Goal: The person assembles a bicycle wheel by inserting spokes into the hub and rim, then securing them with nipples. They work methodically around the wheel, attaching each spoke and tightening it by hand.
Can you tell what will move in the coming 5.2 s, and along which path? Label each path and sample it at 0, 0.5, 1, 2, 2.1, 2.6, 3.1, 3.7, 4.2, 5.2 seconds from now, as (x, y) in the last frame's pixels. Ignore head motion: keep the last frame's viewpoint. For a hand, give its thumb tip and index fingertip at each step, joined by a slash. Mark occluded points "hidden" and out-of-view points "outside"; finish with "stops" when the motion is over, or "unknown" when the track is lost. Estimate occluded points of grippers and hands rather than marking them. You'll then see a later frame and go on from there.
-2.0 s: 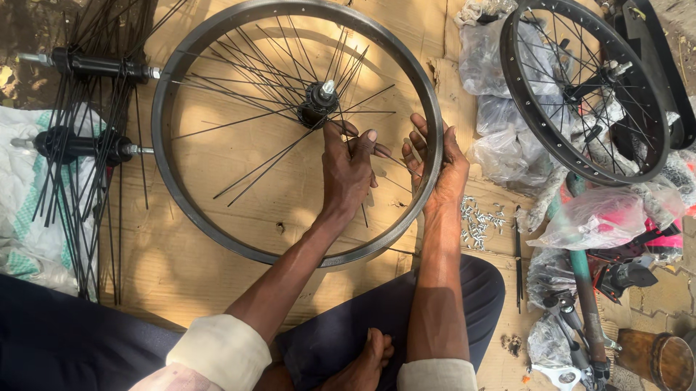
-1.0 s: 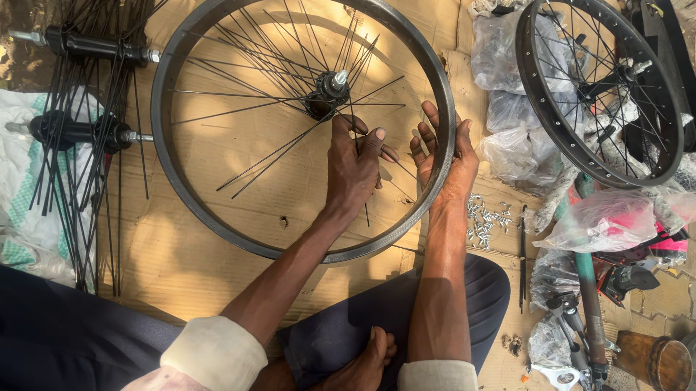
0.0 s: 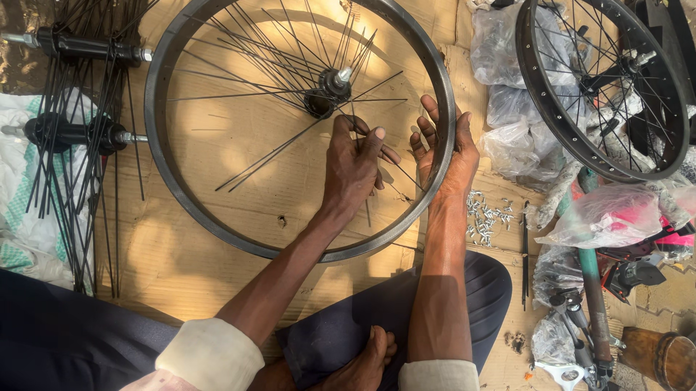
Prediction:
partly laced bicycle wheel: (299, 122) (297, 114) (300, 108) (299, 108) (298, 108) (300, 107) (303, 102) (294, 110) stops
handful of silver spoke nipples: hidden hidden hidden (463, 194) (477, 174) (434, 180) (437, 171) (430, 180) (431, 175) (426, 187)
left hand: (382, 128)/(369, 133) (383, 167)/(381, 182) (388, 147)/(384, 155) (402, 169)/(389, 129) (399, 169)/(397, 130) (400, 169)/(404, 148) (412, 141)/(419, 149) (411, 138)/(419, 148) (405, 133)/(417, 151) (409, 142)/(416, 151)
right hand: (473, 113)/(442, 100) (452, 91)/(431, 84) (439, 195)/(465, 179) (471, 186)/(473, 179) (486, 175)/(488, 165) (442, 163)/(438, 156) (443, 158)/(439, 154) (436, 163)/(433, 156) (442, 156)/(442, 151) (429, 167)/(427, 159)

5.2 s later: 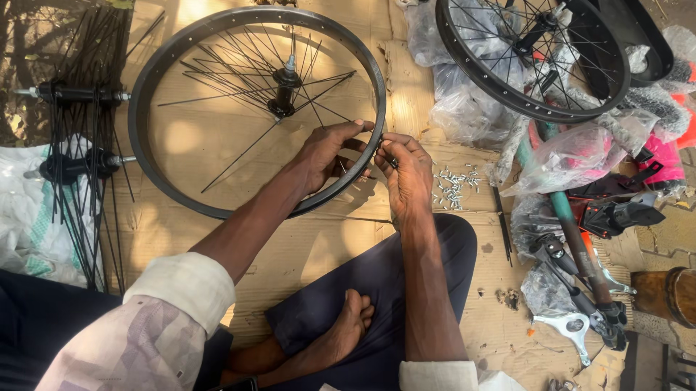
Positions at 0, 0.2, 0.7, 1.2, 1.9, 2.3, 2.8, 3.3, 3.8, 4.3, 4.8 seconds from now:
partly laced bicycle wheel: (258, 113) (258, 113) (257, 112) (257, 114) (258, 116) (261, 114) (262, 104) stops
handful of silver spoke nipples: (391, 162) (391, 159) (390, 159) hidden hidden hidden (392, 144) (377, 135) (381, 133) (381, 131) hidden
left hand: (361, 122)/(373, 132) (361, 120)/(374, 128) (360, 119)/(373, 128) (359, 120)/(371, 127) (357, 120)/(370, 130) (344, 132)/(354, 147) (354, 127)/(352, 135) (358, 114)/(356, 122) stops
right hand: (389, 143)/(387, 137) (389, 141)/(387, 134) (387, 139)/(384, 133) (390, 125)/(386, 131) (385, 130)/(386, 127) (370, 128)/(367, 145) (408, 119)/(392, 120) (385, 138)/(388, 131) (388, 135)/(392, 133) (387, 128)/(385, 125) (388, 118)/(380, 125)

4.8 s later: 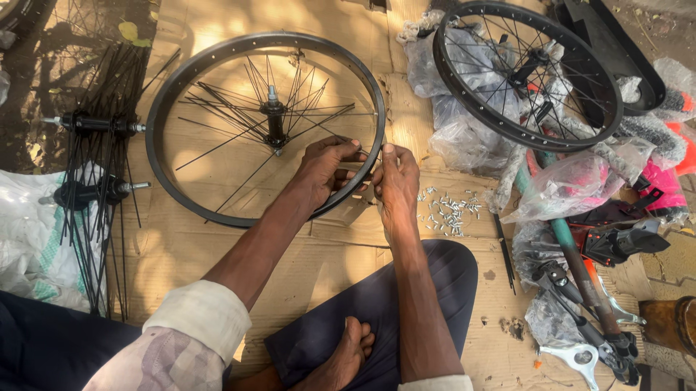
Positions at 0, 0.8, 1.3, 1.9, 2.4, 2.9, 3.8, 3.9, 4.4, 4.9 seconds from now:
partly laced bicycle wheel: (265, 129) (272, 131) (275, 129) (277, 145) stops
left hand: (359, 140)/(358, 148) (344, 147)/(346, 151) (309, 162)/(303, 170) (329, 162)/(328, 163) (262, 116)/(261, 112) (271, 115)/(268, 112) (286, 132)/(298, 137) (292, 133)/(303, 137) (289, 136)/(300, 144) (331, 145)/(332, 139)
right hand: (389, 147)/(381, 153) (352, 167)/(358, 177) (366, 149)/(365, 142) (372, 160)/(370, 146) (372, 161)/(369, 149) (372, 159)/(369, 147) stops

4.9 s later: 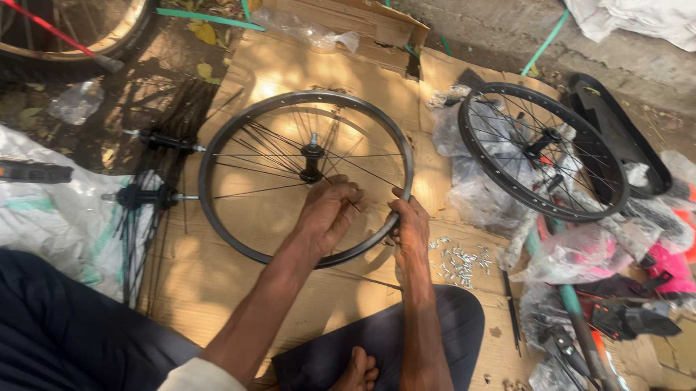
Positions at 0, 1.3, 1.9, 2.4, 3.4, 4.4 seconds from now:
handful of silver spoke nipples: hidden (415, 234) (398, 222) hidden hidden hidden
left hand: (356, 186)/(356, 182) (389, 211)/(388, 222) (386, 196)/(382, 209) (388, 197)/(386, 211) (386, 197)/(384, 209) (366, 207)/(352, 188)
right hand: (393, 202)/(392, 190) (424, 214)/(423, 214) (402, 217)/(402, 210) (405, 205)/(400, 205) (406, 211)/(404, 204) (393, 206)/(392, 216)

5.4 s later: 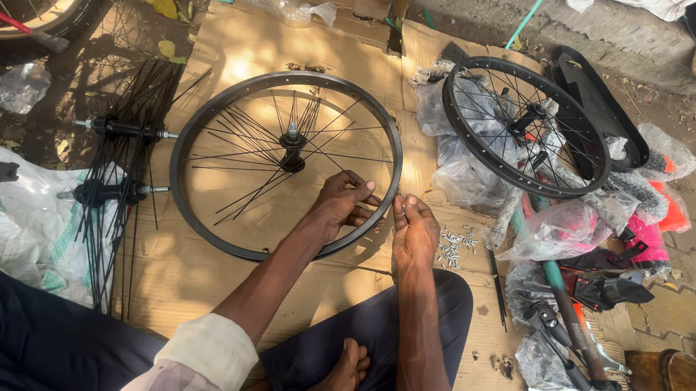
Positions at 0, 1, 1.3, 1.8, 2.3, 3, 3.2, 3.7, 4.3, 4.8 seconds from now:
handful of silver spoke nipples: (403, 206) (384, 202) (381, 203) (384, 204) (385, 202) hidden hidden hidden hidden hidden
left hand: (374, 182)/(366, 187) (366, 172)/(359, 176) (365, 174)/(357, 177) (365, 174)/(357, 178) (360, 169)/(357, 178) (320, 177)/(317, 176) (273, 189)/(268, 152) (293, 197)/(282, 189) (337, 182)/(318, 155) (278, 156)/(277, 142)
right hand: (412, 201)/(410, 200) (389, 204)/(389, 198) (385, 202)/(385, 198) (395, 186)/(384, 196) (393, 195)/(389, 192) (368, 192)/(369, 197) (369, 192)/(371, 194) (368, 190)/(371, 193) (371, 189)/(379, 177) (375, 191)/(378, 179)

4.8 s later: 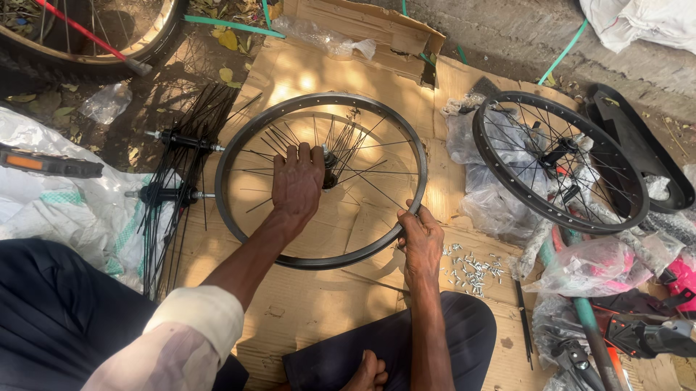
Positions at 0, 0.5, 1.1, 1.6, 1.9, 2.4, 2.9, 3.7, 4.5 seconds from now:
partly laced bicycle wheel: (321, 179) (321, 181) (318, 184) (317, 183) (318, 185) (312, 195) (327, 189) (315, 189) (310, 191)
left hand: (311, 173)/(312, 160) (312, 166)/(308, 162) (301, 175)/(302, 167) (336, 198)/(329, 195) (314, 142)/(332, 157) (311, 156)/(328, 165) (346, 183)/(340, 191) (380, 197)/(369, 202) (385, 210)/(380, 217)
right hand: (401, 213)/(405, 202) (403, 212)/(405, 202) (403, 212)/(406, 201) (403, 212)/(405, 201) (404, 212)/(405, 202) (419, 196)/(410, 201) (427, 195)/(419, 199) (427, 199)/(421, 203) (432, 220)/(427, 223)

